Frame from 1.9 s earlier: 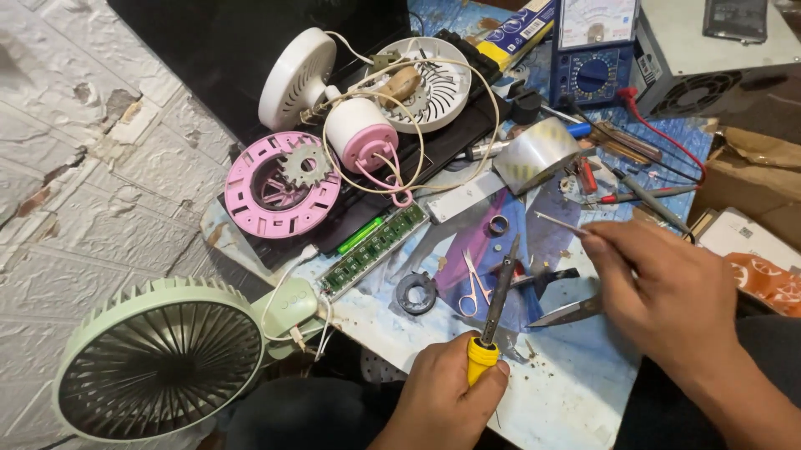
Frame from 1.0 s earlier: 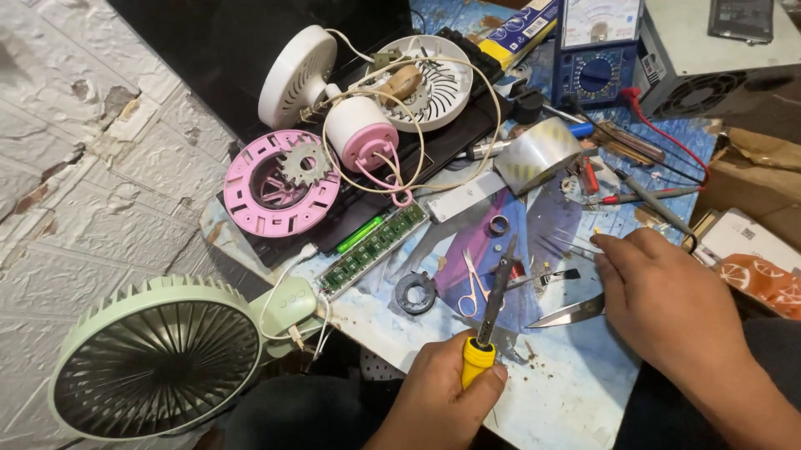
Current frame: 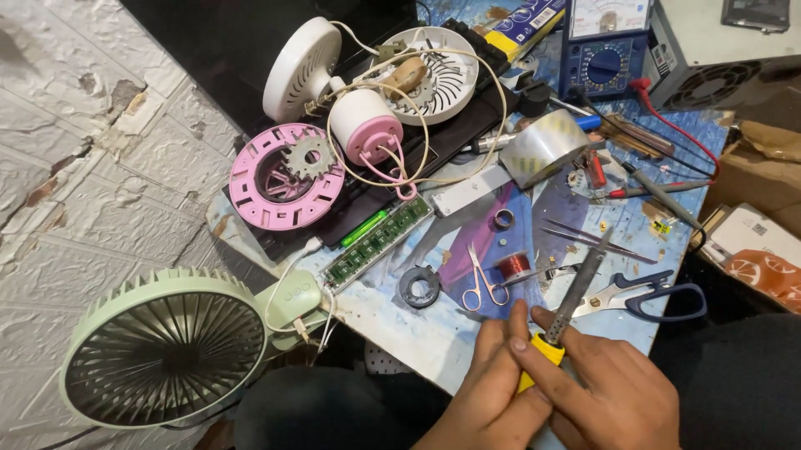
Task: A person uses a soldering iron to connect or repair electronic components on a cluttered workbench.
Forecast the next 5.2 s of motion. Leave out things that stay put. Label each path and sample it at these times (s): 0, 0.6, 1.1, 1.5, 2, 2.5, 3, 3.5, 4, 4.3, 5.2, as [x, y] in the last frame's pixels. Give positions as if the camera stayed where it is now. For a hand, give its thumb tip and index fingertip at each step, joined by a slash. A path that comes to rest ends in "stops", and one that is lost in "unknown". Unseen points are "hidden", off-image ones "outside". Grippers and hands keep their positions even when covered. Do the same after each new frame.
yellow-handled soldering iron: [548, 342] [543, 320] [637, 327] [628, 351] [599, 392] [590, 395] [588, 384] [568, 394] [562, 310] [572, 327] [559, 378]
short thin piece of wire: hidden hidden [425, 286] [439, 294] [444, 295] [440, 294] [438, 292] [432, 290] [524, 369] [530, 372] [441, 265]
left hand: [541, 378]/[527, 303] [519, 370]/[495, 288] [428, 298]/[433, 272] [435, 300]/[445, 294] [434, 302]/[441, 292] [431, 300]/[438, 290] [430, 295]/[432, 291] [422, 290]/[423, 291] [515, 364]/[518, 361] [511, 366]/[512, 366] [435, 274]/[436, 276]
right hand: [547, 363]/[516, 333] [541, 376]/[527, 345] [667, 352]/[587, 344] [671, 401]/[641, 370] [633, 439]/[626, 409] [600, 445]/[588, 390] [585, 443]/[575, 405] [579, 438]/[575, 413] [527, 383]/[552, 381] [538, 398]/[555, 398] [576, 419]/[561, 406]

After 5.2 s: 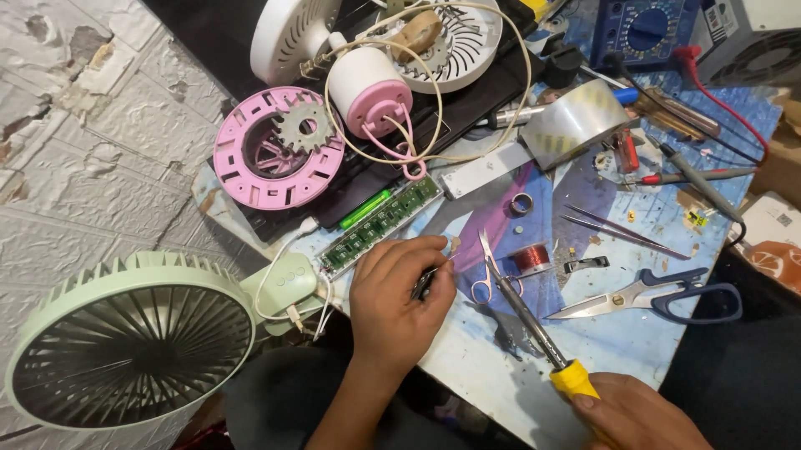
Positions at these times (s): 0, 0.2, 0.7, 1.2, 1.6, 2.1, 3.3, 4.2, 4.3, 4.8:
yellow-handled soldering iron: [564, 369] [562, 365] [555, 355] [554, 354] [553, 352] stops
right hand: [580, 411]/[564, 397] [581, 430]/[565, 381] [583, 422]/[570, 377] [583, 423]/[568, 376] [581, 422]/[568, 374] [580, 423]/[566, 375] [576, 415]/[561, 370] stops

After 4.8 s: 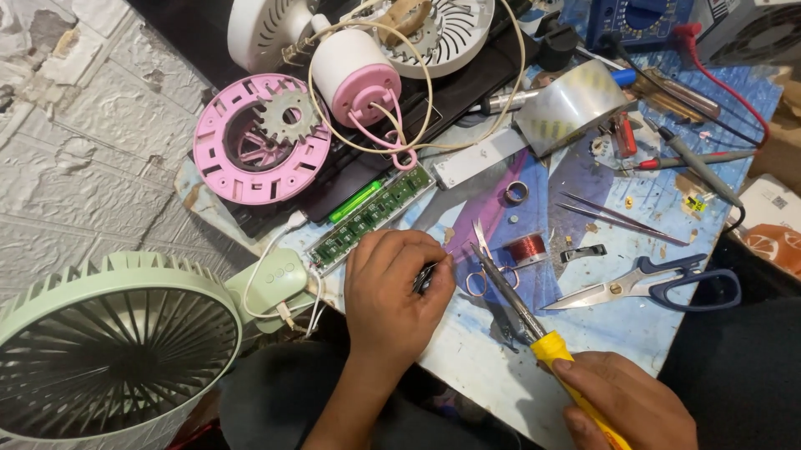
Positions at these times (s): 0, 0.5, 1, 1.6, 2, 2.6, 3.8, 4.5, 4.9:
yellow-handled soldering iron: [544, 341] [547, 342] [558, 354] [554, 343] [549, 342] stops
right hand: [569, 404]/[554, 361] [573, 407]/[557, 363] [584, 432]/[576, 372] [571, 411]/[568, 367] [570, 406]/[567, 365] [564, 399]/[560, 367] stops

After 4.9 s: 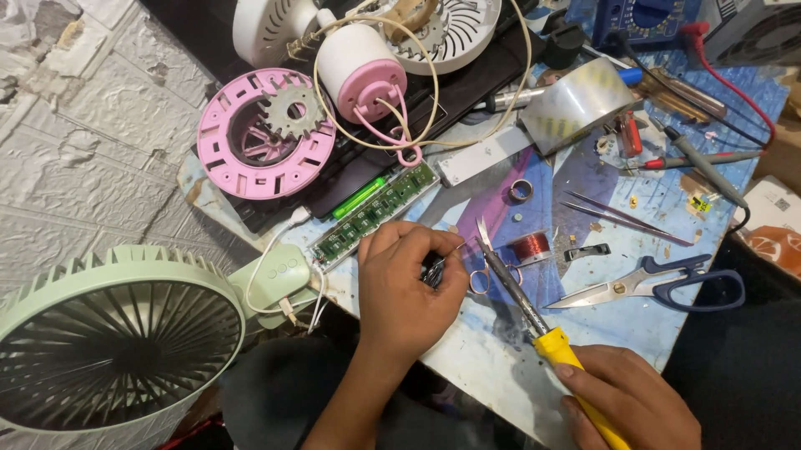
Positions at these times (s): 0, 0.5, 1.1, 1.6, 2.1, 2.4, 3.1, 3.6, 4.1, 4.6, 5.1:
left hand: [450, 262]/[447, 260] [451, 261]/[449, 259] [452, 260]/[451, 256] [427, 251]/[451, 240] [461, 254]/[458, 236] [463, 251]/[459, 241] stops
right hand: [562, 399]/[559, 366] [563, 397]/[556, 368] [563, 396]/[557, 368] [561, 397]/[556, 367] [562, 396]/[557, 368] [561, 395]/[557, 368] [560, 399]/[553, 367] [561, 399]/[554, 369] [561, 400]/[552, 369] [559, 395]/[547, 370] [564, 400]/[545, 376]

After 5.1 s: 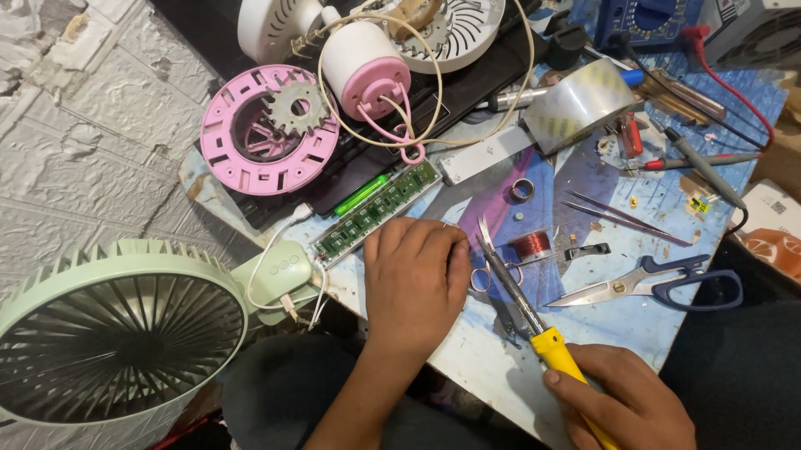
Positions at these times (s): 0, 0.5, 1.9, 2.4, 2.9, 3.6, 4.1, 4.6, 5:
yellow-handled soldering iron: [544, 337] [545, 338] [558, 343] [557, 339] [554, 339] [553, 337] [552, 335] [561, 334] [565, 339]
left hand: [462, 246]/[462, 243] [462, 247]/[463, 244] [459, 246]/[463, 246] [441, 248]/[458, 227] [430, 244]/[454, 230] [451, 244]/[458, 236] stops
right hand: [564, 397]/[545, 373] [564, 399]/[545, 374] [569, 407]/[564, 378] [569, 405]/[564, 371] [564, 402]/[563, 373] [569, 400]/[566, 365] [566, 397]/[563, 366] [586, 404]/[579, 364] [588, 410]/[585, 369]

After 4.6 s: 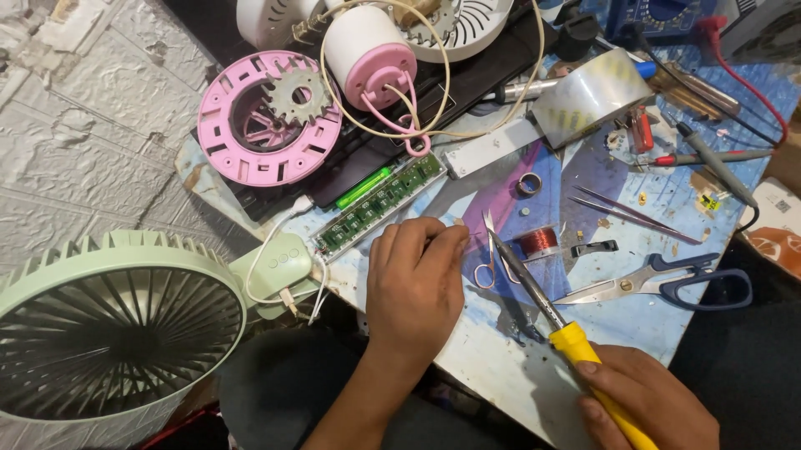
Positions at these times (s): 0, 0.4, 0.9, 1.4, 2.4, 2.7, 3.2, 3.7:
yellow-handled soldering iron: [564, 331] [568, 336] [570, 338] [571, 348] [575, 352] [576, 353] [578, 352] [610, 341]
left hand: [455, 241]/[464, 232] [454, 241]/[462, 233] [460, 246]/[465, 240] [463, 246]/[469, 241] [454, 238]/[460, 234] [445, 240]/[450, 238] [434, 241]/[459, 231] [480, 257]/[477, 243]
right hand: [588, 403]/[583, 362] [590, 409]/[588, 367] [589, 411]/[588, 368] [594, 422]/[587, 376] [596, 428]/[596, 377] [600, 428]/[588, 376] [603, 424]/[596, 377] [618, 396]/[596, 372]

